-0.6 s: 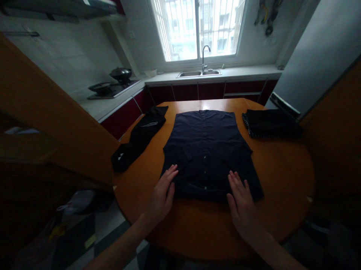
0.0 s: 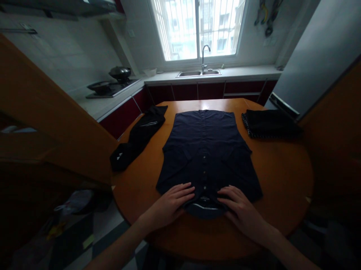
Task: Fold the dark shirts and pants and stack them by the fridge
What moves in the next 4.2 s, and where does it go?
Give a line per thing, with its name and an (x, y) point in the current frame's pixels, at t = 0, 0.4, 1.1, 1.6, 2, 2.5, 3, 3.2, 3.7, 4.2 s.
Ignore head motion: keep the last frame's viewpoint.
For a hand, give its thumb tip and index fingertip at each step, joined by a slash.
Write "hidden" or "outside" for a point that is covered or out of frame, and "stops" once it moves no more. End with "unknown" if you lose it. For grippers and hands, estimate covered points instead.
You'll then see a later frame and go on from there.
left hand: (186, 205)/(197, 196) (191, 177)/(188, 183) (202, 197)/(210, 180) (198, 190)/(203, 186) (199, 201)/(209, 191) (197, 206)/(204, 188) (192, 208)/(187, 184) (187, 209)/(182, 187) (193, 204)/(199, 185) (202, 197)/(208, 180)
right hand: (227, 208)/(216, 201) (221, 179)/(218, 178) (218, 185)/(210, 173) (217, 192)/(209, 185) (214, 201)/(204, 186) (214, 205)/(209, 186) (220, 208)/(220, 186) (225, 207)/(230, 186) (220, 203)/(219, 181) (209, 203)/(205, 183)

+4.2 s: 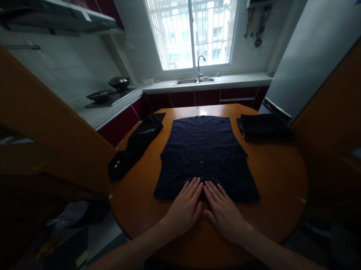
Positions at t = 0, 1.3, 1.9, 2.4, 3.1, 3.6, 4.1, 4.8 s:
left hand: (201, 202)/(206, 185) (198, 190)/(199, 175) (199, 190)/(199, 174) (199, 193)/(203, 178) (205, 206)/(207, 184) (189, 204)/(185, 182) (158, 196)/(157, 180) (161, 205)/(171, 200)
right hand: (207, 208)/(203, 187) (214, 190)/(209, 177) (221, 191)/(212, 177) (222, 192)/(212, 176) (212, 209)/(208, 186) (228, 207)/(230, 184) (243, 200)/(242, 181) (265, 204)/(256, 190)

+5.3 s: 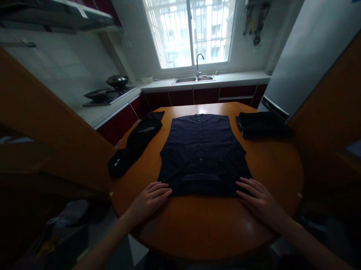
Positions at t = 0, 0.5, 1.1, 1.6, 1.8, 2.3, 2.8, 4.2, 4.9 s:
navy button-up shirt: (202, 153) (202, 153) (202, 155) (200, 163) (200, 158) (199, 152) (199, 150) stops
left hand: (166, 197)/(173, 194) (165, 192)/(174, 191) (166, 196)/(174, 195) (161, 204)/(170, 201) (163, 181)/(169, 182) (174, 154)/(171, 159) (171, 149)/(170, 151) (195, 154)/(193, 145) (168, 152)/(167, 144)
right hand: (244, 197)/(236, 193) (245, 193)/(236, 191) (245, 196)/(236, 196) (256, 199)/(247, 198) (245, 175)/(241, 176) (224, 149)/(225, 151) (223, 143)/(224, 145) (208, 150)/(211, 142) (242, 141)/(238, 138)

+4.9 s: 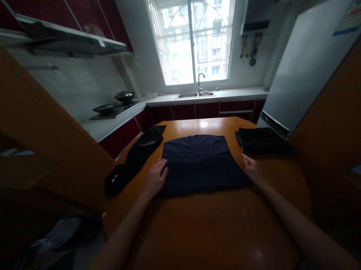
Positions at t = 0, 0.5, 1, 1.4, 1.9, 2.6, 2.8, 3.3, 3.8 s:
navy button-up shirt: (200, 166) (198, 165) (199, 165) (199, 166) (205, 180) stops
left hand: (168, 168)/(167, 160) (193, 195)/(197, 180) (174, 198)/(180, 185) (152, 198)/(166, 190) (151, 217)/(164, 205) (173, 173)/(171, 176) (173, 170)/(171, 173) (179, 170)/(179, 163) (200, 199)/(199, 180)
right hand: (243, 158)/(239, 154) (217, 189)/(214, 173) (234, 187)/(227, 177) (249, 189)/(235, 182) (262, 213)/(249, 202) (231, 169)/(232, 172) (232, 166)/(232, 168) (232, 163)/(229, 160) (218, 199)/(216, 181)

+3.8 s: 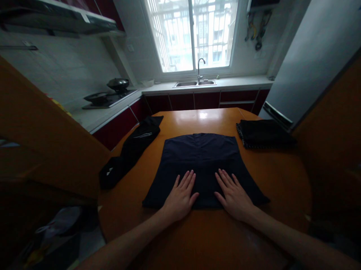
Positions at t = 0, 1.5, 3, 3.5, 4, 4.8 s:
navy button-up shirt: (203, 173) (203, 172) (202, 174) (203, 171) (204, 182) (205, 184)
left hand: (198, 193)/(198, 174) (197, 171)/(196, 159) (177, 140)/(172, 138) (175, 135)/(172, 136) (157, 169)/(160, 169) (156, 195)/(163, 195)
right hand: (216, 193)/(215, 174) (212, 171)/(216, 158) (221, 139)/(224, 137) (223, 133)/(224, 133) (245, 165)/(241, 167) (248, 189)/(242, 189)

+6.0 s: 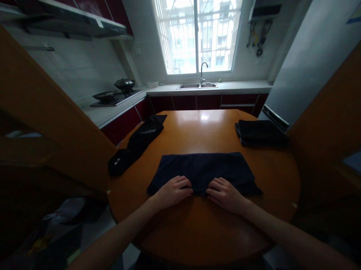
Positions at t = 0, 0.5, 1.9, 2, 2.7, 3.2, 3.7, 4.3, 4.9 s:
left hand: (192, 194)/(193, 194) (187, 191)/(190, 191) (190, 198)/(194, 193) (191, 195)/(197, 193) (196, 194)/(194, 194) (194, 198)/(203, 190) (180, 188)/(186, 185) (173, 190)/(180, 190) (159, 185)/(172, 181)
right hand: (209, 196)/(208, 194) (195, 195)/(198, 197) (211, 193)/(209, 190) (209, 196)/(209, 194) (207, 191)/(206, 194) (212, 186)/(204, 178) (225, 188)/(218, 184) (237, 190)/(225, 187) (248, 188)/(237, 184)

